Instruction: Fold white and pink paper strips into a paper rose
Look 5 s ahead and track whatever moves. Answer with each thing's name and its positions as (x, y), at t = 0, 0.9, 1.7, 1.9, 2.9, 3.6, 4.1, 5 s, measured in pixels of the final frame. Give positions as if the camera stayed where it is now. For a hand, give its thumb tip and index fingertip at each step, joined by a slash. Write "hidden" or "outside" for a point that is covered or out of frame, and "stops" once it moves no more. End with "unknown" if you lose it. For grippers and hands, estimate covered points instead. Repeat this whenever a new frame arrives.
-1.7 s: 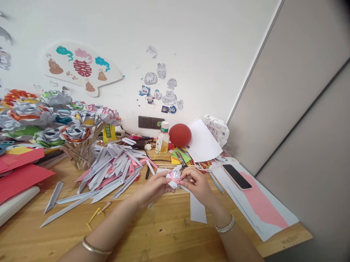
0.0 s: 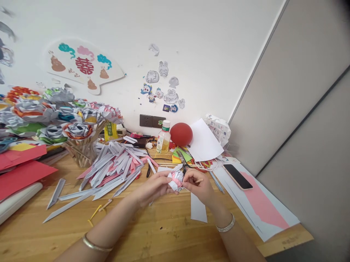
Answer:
left hand: (176, 179)/(181, 180) (176, 180)/(182, 177) (176, 179)/(180, 178) (176, 180)/(181, 177) (174, 178)/(177, 173) (174, 169)/(178, 175) stops
right hand: (182, 182)/(183, 184) (181, 181)/(183, 184) (183, 180)/(183, 183) (182, 182)/(184, 184) (186, 174)/(183, 175) (182, 179)/(183, 181) (183, 180)/(185, 183) (180, 182)/(182, 184)

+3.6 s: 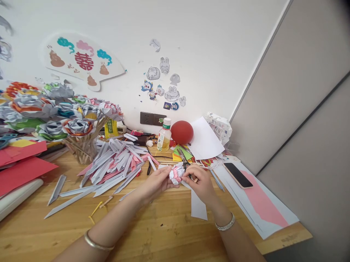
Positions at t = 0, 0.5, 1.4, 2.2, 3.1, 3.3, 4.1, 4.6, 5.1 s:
thin wooden stick: hidden hidden hidden (186, 173) hidden hidden (190, 182) (188, 179) hidden
left hand: (175, 167)/(178, 173) (176, 167)/(180, 175) (175, 168)/(179, 174) (172, 166)/(181, 171) (173, 166)/(180, 179) (171, 162)/(182, 174) (181, 180)/(178, 173) (182, 177)/(181, 169) (179, 175)/(181, 168)
right hand: (183, 176)/(184, 178) (184, 178)/(185, 181) (181, 180)/(183, 182) (186, 174)/(185, 174) (182, 178)/(183, 180) (184, 175)/(185, 179) (185, 175)/(183, 178) (185, 178)/(180, 177) (189, 172)/(183, 170)

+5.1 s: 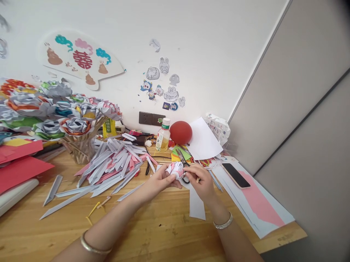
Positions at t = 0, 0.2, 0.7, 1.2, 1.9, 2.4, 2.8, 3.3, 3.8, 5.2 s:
thin wooden stick: hidden hidden hidden hidden hidden hidden (189, 177) (194, 184) (191, 192) (193, 178)
left hand: (178, 175)/(180, 168) (178, 177)/(180, 172) (176, 176)/(180, 174) (178, 176)/(181, 175) (177, 176)/(180, 175) (174, 184)/(178, 167) (181, 188)/(180, 170) (183, 185)/(180, 173) (183, 186)/(180, 176) (182, 185)/(177, 172)
right hand: (188, 173)/(182, 170) (187, 174)/(184, 175) (185, 177)/(184, 176) (187, 176)/(184, 180) (182, 178)/(182, 181) (188, 173)/(184, 173) (184, 178)/(181, 177) (182, 178)/(179, 177) (184, 179)/(181, 182) (183, 177)/(183, 179)

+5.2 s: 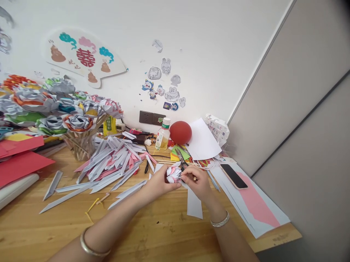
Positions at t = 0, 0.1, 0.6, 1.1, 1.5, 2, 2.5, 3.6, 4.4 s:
white and pink paper rose: (173, 174) (173, 174) (171, 175) (171, 174) (175, 174) (174, 175) (175, 178) stops
thin wooden stick: (192, 178) (192, 179) (184, 185) (184, 179) (189, 179) (195, 179) (193, 188) hidden hidden
left hand: (181, 184)/(176, 171) (181, 182)/(175, 170) (176, 180)/(170, 171) (175, 180)/(169, 171) (182, 185)/(180, 169) (182, 184)/(181, 175) (181, 185)/(183, 180) (178, 183)/(182, 185) (179, 184)/(183, 185)
right hand: (182, 176)/(182, 178) (182, 177)/(181, 179) (178, 178)/(177, 180) (175, 178)/(175, 180) (189, 169)/(185, 171) (184, 177)/(180, 175) (185, 176)/(182, 178) (184, 177)/(183, 181) (184, 179)/(185, 181)

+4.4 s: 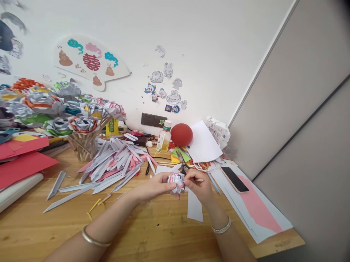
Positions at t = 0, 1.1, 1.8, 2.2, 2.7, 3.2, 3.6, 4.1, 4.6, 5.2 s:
left hand: (179, 186)/(183, 187) (180, 199)/(183, 178) (180, 197)/(182, 178) (180, 197)/(183, 178) (180, 196)/(182, 178) (180, 191)/(181, 173) (179, 190)/(179, 173) (178, 189)/(179, 173) stops
right hand: (185, 181)/(185, 183) (183, 180)/(185, 181) (184, 175)/(184, 177) (183, 175)/(184, 176) (184, 178)/(183, 175) (184, 175)/(186, 177) (184, 174)/(183, 177) (184, 173)/(185, 179) (182, 175)/(180, 179) (182, 175)/(180, 178)

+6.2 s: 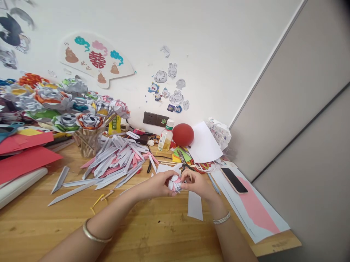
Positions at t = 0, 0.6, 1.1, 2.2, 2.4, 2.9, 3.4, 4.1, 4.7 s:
white and pink paper rose: (175, 184) (175, 187) (175, 186) (176, 189) (174, 183) (174, 184) (175, 188) (173, 179) (173, 177)
left hand: (177, 195)/(181, 181) (177, 199)/(180, 185) (178, 199)/(180, 184) (179, 202)/(182, 189) (178, 196)/(182, 185) (176, 195)/(179, 184) (177, 198)/(182, 186) (177, 189)/(178, 178) (177, 186)/(177, 174)
right hand: (180, 185)/(182, 182) (180, 186)/(178, 185) (181, 182)/(180, 181) (178, 181)/(180, 182) (182, 181)/(182, 178) (179, 181)/(179, 183) (178, 180)/(179, 179) (179, 179)/(180, 181) (181, 176)/(180, 179)

